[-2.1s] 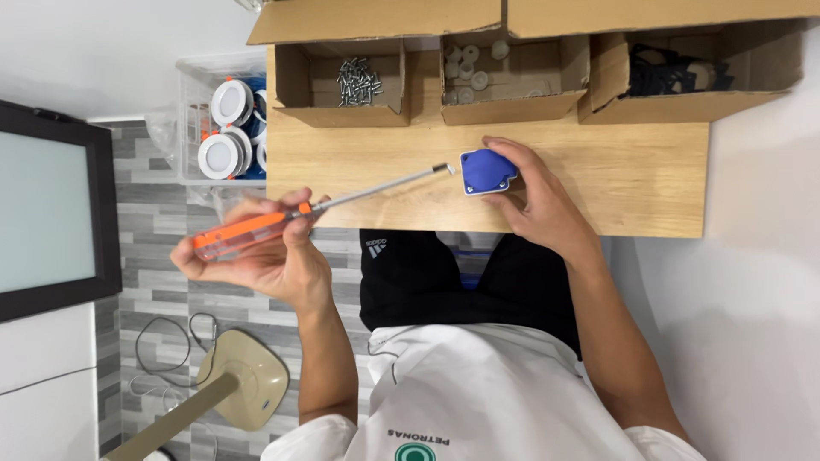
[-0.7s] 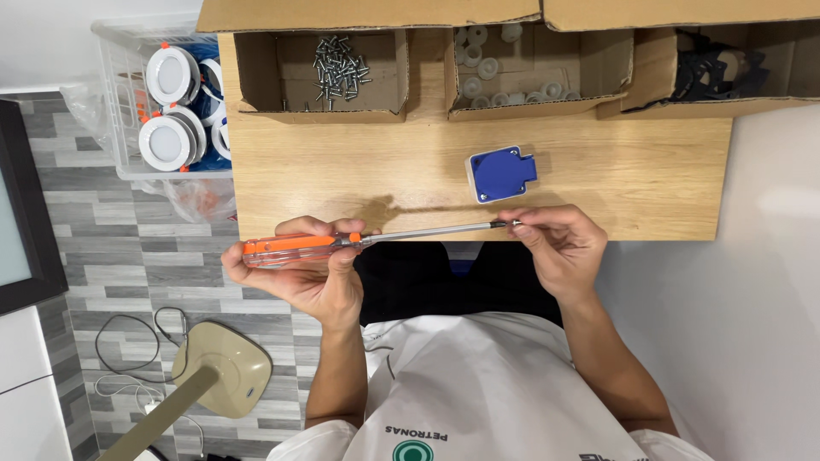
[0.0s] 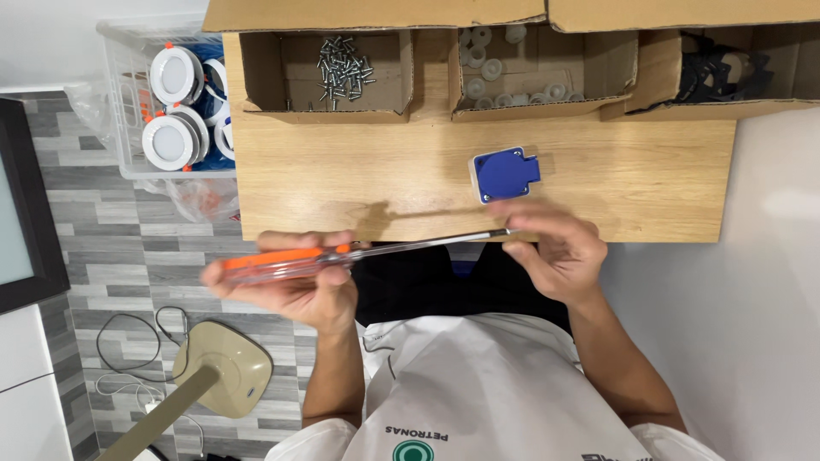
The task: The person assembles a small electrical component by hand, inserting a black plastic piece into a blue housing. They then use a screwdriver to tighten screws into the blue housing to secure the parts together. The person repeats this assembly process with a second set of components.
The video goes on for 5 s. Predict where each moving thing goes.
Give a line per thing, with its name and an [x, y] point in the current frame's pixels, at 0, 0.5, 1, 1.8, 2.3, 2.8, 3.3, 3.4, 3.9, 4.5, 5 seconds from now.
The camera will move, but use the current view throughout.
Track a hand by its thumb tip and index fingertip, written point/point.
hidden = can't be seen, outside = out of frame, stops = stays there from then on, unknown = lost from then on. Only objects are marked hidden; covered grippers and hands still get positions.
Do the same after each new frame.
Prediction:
orange-handled screwdriver: [361, 254] [304, 239] [417, 208] [454, 240] [480, 209] [472, 207] [466, 201] [471, 197] [470, 255] [487, 263] [495, 222]
small silver screw: [511, 230] [438, 190] [472, 195] hidden hidden hidden hidden hidden hidden hidden [486, 200]
left hand: [335, 270]/[209, 269] [289, 269]/[109, 304] [420, 250]/[408, 197] [457, 231]/[483, 208] [482, 216]/[528, 219] [516, 239]/[529, 222] [515, 239]/[519, 196] [501, 223]/[522, 205] [519, 244]/[512, 199] [532, 254]/[523, 204] [496, 234]/[520, 213]
right hand: [505, 238]/[515, 220] [478, 207]/[496, 161] [482, 207]/[487, 163] [482, 207]/[488, 164] [479, 210]/[485, 162] [477, 215]/[486, 163] [482, 208]/[485, 164] stops

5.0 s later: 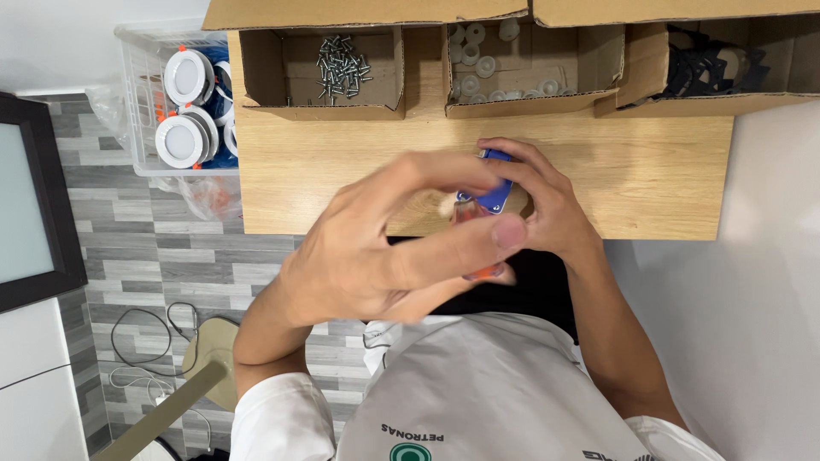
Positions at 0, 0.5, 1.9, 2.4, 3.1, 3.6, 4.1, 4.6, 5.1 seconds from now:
orange-handled screwdriver: [471, 218] [482, 245] [476, 212] [488, 244] [489, 252] [486, 252] [491, 251] [479, 222] [467, 219]
white socket box with blue lid: [491, 186] [495, 161] [492, 181] [491, 175] [491, 169] [492, 178] stops
left hand: [475, 229]/[492, 208] [467, 229]/[509, 214] [475, 219]/[503, 216] [475, 206]/[497, 198] [467, 216]/[500, 209] [471, 216]/[495, 221] [466, 204]/[498, 214] [491, 227]/[481, 208] [494, 228]/[495, 219]

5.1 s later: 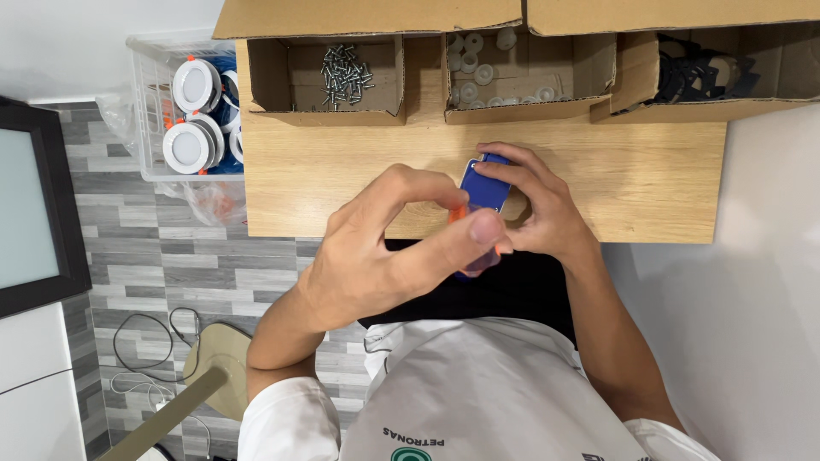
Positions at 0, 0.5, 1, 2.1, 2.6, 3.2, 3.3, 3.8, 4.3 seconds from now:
orange-handled screwdriver: [464, 218] [471, 219] [479, 235] [437, 223] [413, 212] [412, 153] [414, 158] stops
white socket box with blue lid: [486, 184] [486, 187] [488, 186] [489, 189] [485, 191] [491, 209] [487, 208] [489, 198] [486, 196]
left hand: [491, 228]/[490, 217] [474, 229]/[490, 211] [460, 227]/[470, 219] [453, 239]/[475, 193] [427, 215]/[441, 199] [441, 158]/[446, 139] [444, 159]/[451, 138] [445, 173]/[464, 148] [477, 217]/[474, 164]
right hand: [473, 216]/[477, 168] [473, 218]/[477, 169] [481, 209]/[478, 171] [476, 212]/[475, 173] [464, 221]/[487, 148] [475, 243]/[501, 176] [479, 241]/[506, 173] [484, 227]/[515, 176] [478, 237]/[512, 155]

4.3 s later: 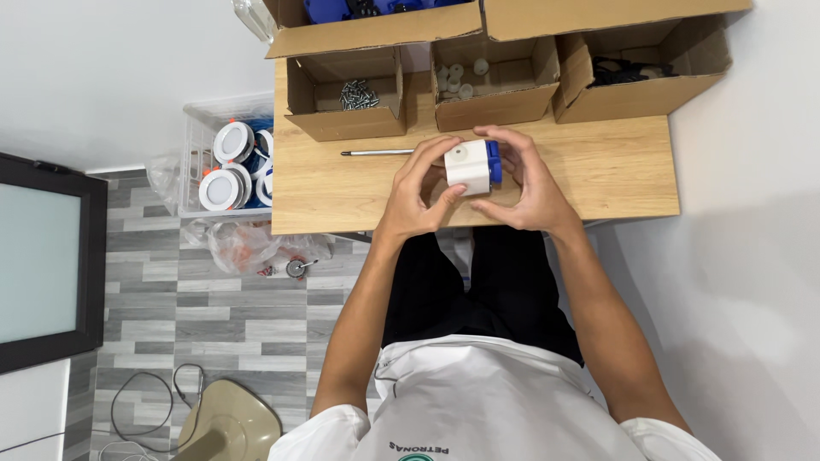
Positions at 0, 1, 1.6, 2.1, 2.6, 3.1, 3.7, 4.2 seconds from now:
white socket box with blue lid: [473, 166] [475, 174] [473, 166] [468, 172] [454, 184] [463, 174] [290, 169] [235, 201]
left hand: [468, 185]/[461, 139] [471, 198]/[459, 146] [468, 196]/[452, 145] [476, 204]/[457, 149] [460, 217]/[445, 150] [475, 220]/[457, 144] [310, 192]/[273, 152] [211, 196]/[221, 187]
right hand: [470, 205]/[490, 130] [479, 198]/[492, 138] [473, 195]/[499, 137] [461, 201]/[478, 156] [462, 212]/[477, 149] [462, 201]/[482, 174] [469, 194]/[497, 161] [468, 182]/[480, 169]

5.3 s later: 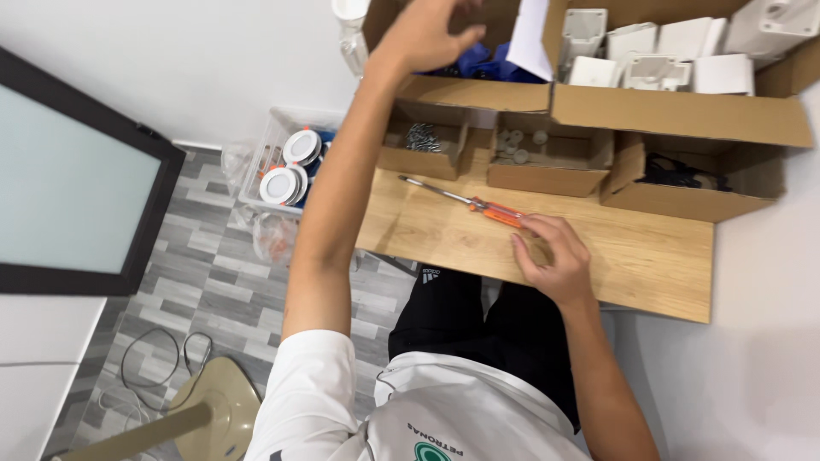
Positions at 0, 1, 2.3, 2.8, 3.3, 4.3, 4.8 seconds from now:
blue socket housing with black core: hidden hidden [458, 43] [505, 263] [510, 263] [518, 257] [516, 246]
black plastic gasket: hidden hidden hidden hidden hidden [705, 158] [534, 270]
left hand: [483, 40]/[481, 18] [488, 60]/[484, 53] [460, 46]/[467, 14] [519, 275]/[523, 245] [533, 273]/[526, 248] [527, 286]/[513, 235] [508, 273]/[510, 253]
right hand: [516, 233]/[523, 222] [516, 233]/[523, 220] [520, 232]/[528, 218] [678, 180]/[689, 176] [659, 169]/[692, 169] [718, 167]/[715, 162] [552, 261]/[552, 245]

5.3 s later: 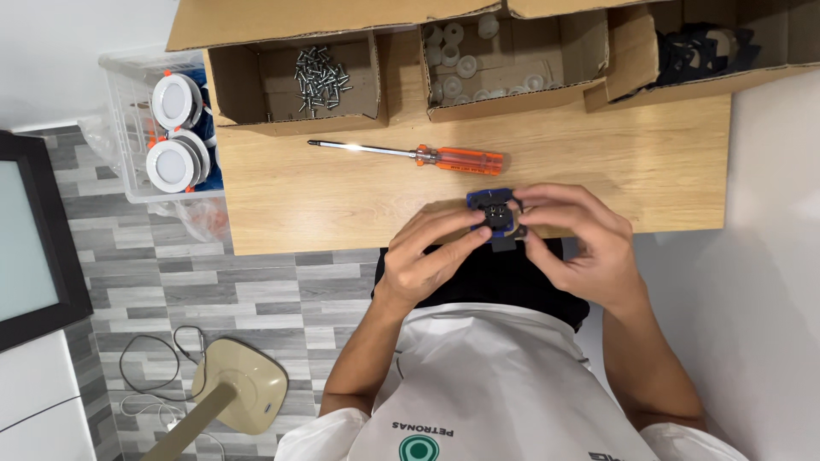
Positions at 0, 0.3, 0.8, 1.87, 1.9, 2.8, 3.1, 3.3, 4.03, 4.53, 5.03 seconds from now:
blue socket housing with black core: [493, 215] [494, 212] [493, 213] [493, 214] [493, 214] [495, 218] [495, 220] [494, 221] [502, 229] [508, 222] [514, 220]
left hand: [485, 227]/[493, 232] [480, 218]/[491, 216] [479, 219]/[489, 217] [486, 230]/[490, 219] [486, 230]/[489, 218] [481, 230]/[487, 232] [477, 234]/[484, 238] [490, 248]/[483, 242] [502, 254]/[478, 220] [506, 252]/[491, 201] [500, 220]/[508, 198]
right hand: [520, 224]/[518, 214] [519, 218]/[511, 217] [518, 216]/[507, 215] [515, 214]/[506, 215] [515, 214]/[506, 215] [515, 224]/[506, 228] [519, 224]/[508, 229] [519, 228]/[507, 232] [522, 209]/[516, 198] [526, 201]/[526, 189] [531, 204]/[531, 194]

